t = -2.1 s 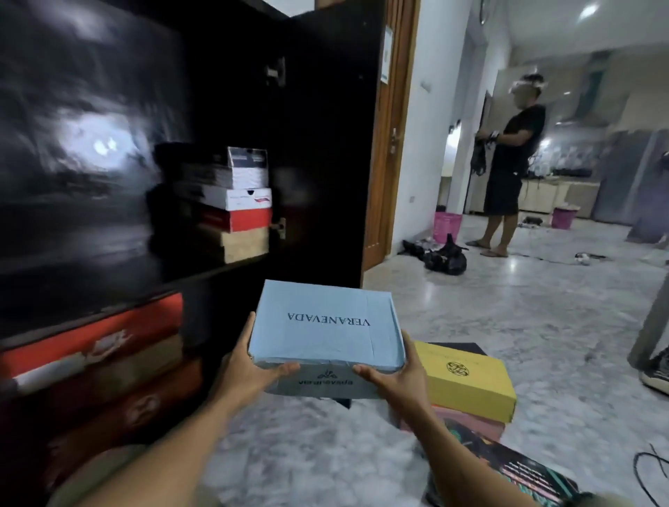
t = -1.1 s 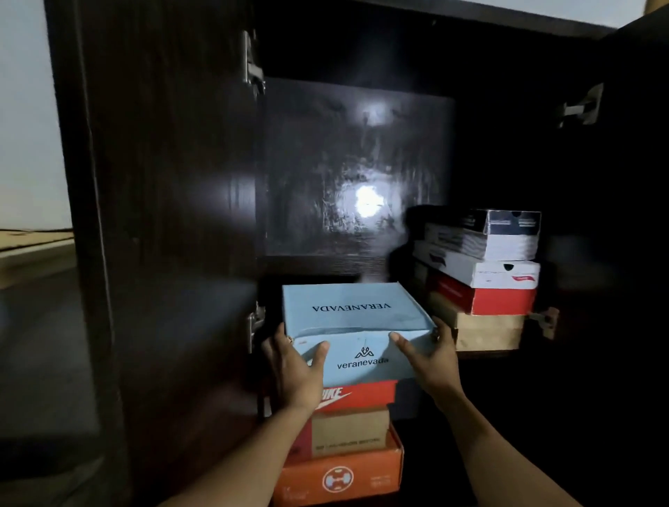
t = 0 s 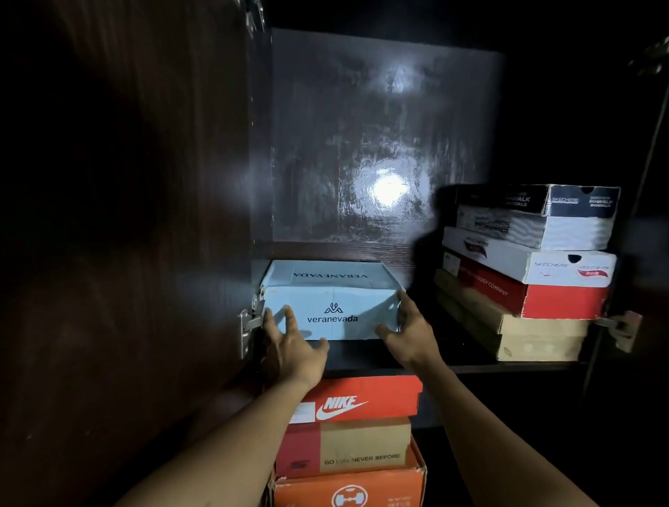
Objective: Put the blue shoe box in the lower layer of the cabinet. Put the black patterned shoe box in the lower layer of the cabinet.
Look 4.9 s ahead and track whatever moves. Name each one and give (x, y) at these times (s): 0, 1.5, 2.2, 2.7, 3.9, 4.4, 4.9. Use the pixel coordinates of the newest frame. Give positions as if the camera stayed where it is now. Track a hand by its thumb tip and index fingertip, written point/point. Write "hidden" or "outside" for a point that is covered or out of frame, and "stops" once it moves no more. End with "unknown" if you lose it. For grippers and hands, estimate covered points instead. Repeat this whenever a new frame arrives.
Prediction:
light blue Veranevada shoe box: (332, 301) (356, 315) stops
black patterned Foamies shoe box: hidden hidden hidden hidden outside (422, 267) (358, 253)

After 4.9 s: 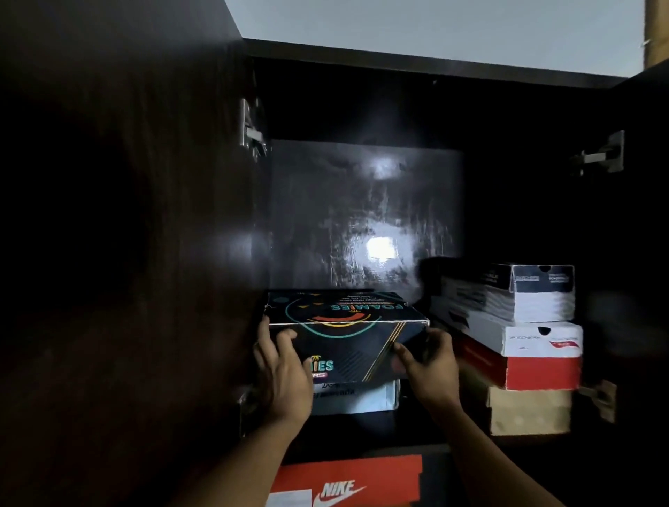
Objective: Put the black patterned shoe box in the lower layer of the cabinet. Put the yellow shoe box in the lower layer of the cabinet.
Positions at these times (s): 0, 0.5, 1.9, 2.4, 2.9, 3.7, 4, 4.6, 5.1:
black patterned Foamies shoe box: (345, 337) (332, 327) (352, 338) stops
yellow Lace Lynelle shoe box: hidden hidden hidden hidden hidden hidden hidden outside (441, 417)
left hand: (311, 362)/(295, 336) (324, 362)/(295, 327) outside unknown
right hand: (396, 351)/(420, 335) (368, 351)/(392, 321) unknown

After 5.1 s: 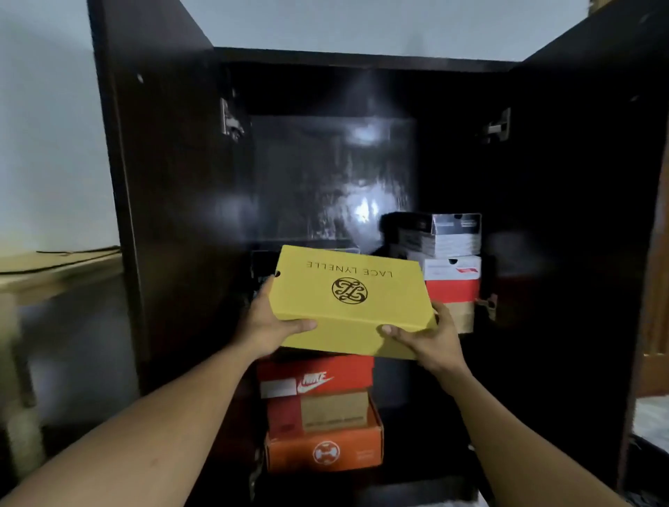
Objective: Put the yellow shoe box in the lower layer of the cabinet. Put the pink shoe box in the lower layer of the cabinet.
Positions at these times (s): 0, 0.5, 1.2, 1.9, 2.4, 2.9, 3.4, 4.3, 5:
yellow Lace Lynelle shoe box: (351, 300) (319, 228) (302, 226) (312, 229) stops
left hand: (317, 325)/(282, 278) (286, 239)/(252, 214) (288, 245)/(272, 224) (318, 253)/(299, 234) (495, 372)/(472, 343) outside outside outside outside
right hand: (384, 333)/(420, 305) (352, 239)/(377, 224) (335, 250)/(351, 227) (361, 253)/(378, 232) (517, 395)/(541, 366) outside outside outside outside

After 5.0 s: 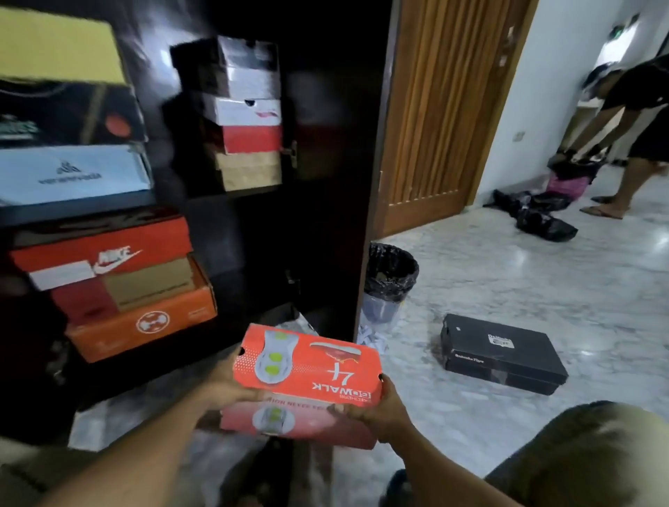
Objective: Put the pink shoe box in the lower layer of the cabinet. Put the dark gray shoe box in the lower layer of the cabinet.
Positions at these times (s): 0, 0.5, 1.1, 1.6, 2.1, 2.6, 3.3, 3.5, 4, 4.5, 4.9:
pink GoWalk shoe box: (305, 382) (99, 158) outside outside outside outside stops
dark gray Onitsuka Tiger shoe box: (503, 352) (503, 352) (503, 352) (503, 352) (503, 352) (503, 352) (503, 352) (503, 352) (503, 352) (496, 332) (494, 337)
left hand: (269, 404)/(257, 354) (85, 246)/(48, 188) outside outside outside outside (318, 77)/(297, 37) (410, 79)/(394, 48) (477, 243)/(464, 223) (464, 348)/(458, 325) (470, 358)/(455, 328)
right hand: (337, 412)/(366, 377) (196, 235)/(238, 200) outside outside (81, 44)/(87, 11) (94, 38)/outside (348, 60)/outside (449, 80)/(494, 30) (531, 251)/(562, 237) (533, 357)/(566, 353) (522, 363)/(536, 350)

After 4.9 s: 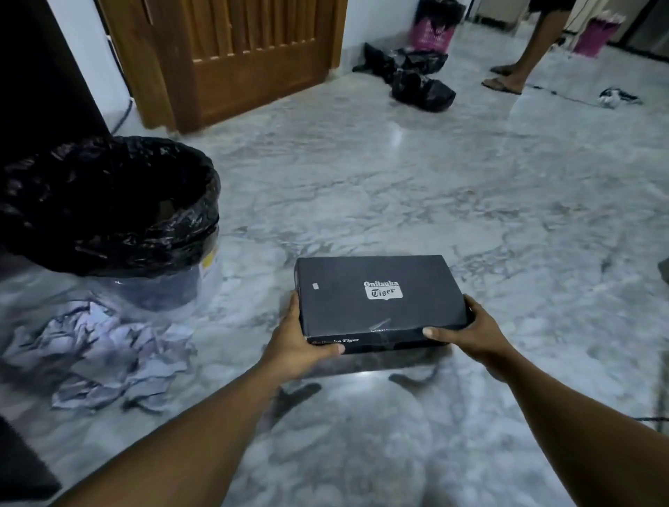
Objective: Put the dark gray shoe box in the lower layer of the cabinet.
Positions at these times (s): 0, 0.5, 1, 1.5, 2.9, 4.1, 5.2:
dark gray Onitsuka Tiger shoe box: (380, 300) (343, 334) hidden hidden hidden hidden hidden
left hand: (344, 353)/(317, 293) (285, 388)/(237, 298) unknown
right hand: (426, 336)/(442, 299) (400, 389)/(437, 320) unknown

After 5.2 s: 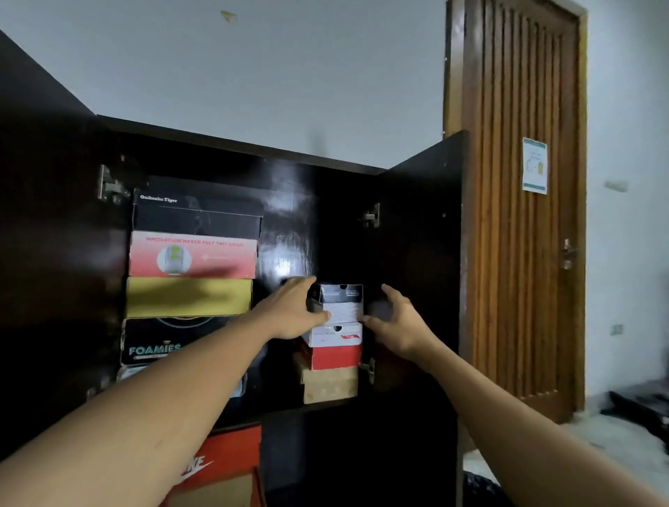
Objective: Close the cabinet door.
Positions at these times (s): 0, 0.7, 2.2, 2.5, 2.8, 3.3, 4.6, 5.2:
dark wooden cabinet door: (420, 335) (425, 362) (325, 316) (324, 312) (329, 314) (331, 319) stops
dark wooden cabinet door: (47, 282) (47, 282) (47, 282) (47, 282) (47, 282) (47, 282) (159, 332) (176, 325)
left hand: (331, 313)/(314, 272) (465, 342)/(461, 288) (282, 363)/(273, 308) (275, 365)/(268, 313) (274, 365)/(268, 315) (210, 354)/(205, 291) (194, 358)/(199, 303) (218, 380)/(223, 326)
right hand: (362, 316)/(384, 281) (479, 380)/(482, 367) (310, 369)/(320, 317) (318, 371)/(321, 322) (320, 372)/(321, 325) (262, 359)/(272, 305) (205, 403)/(222, 345) (254, 370)/(259, 322)

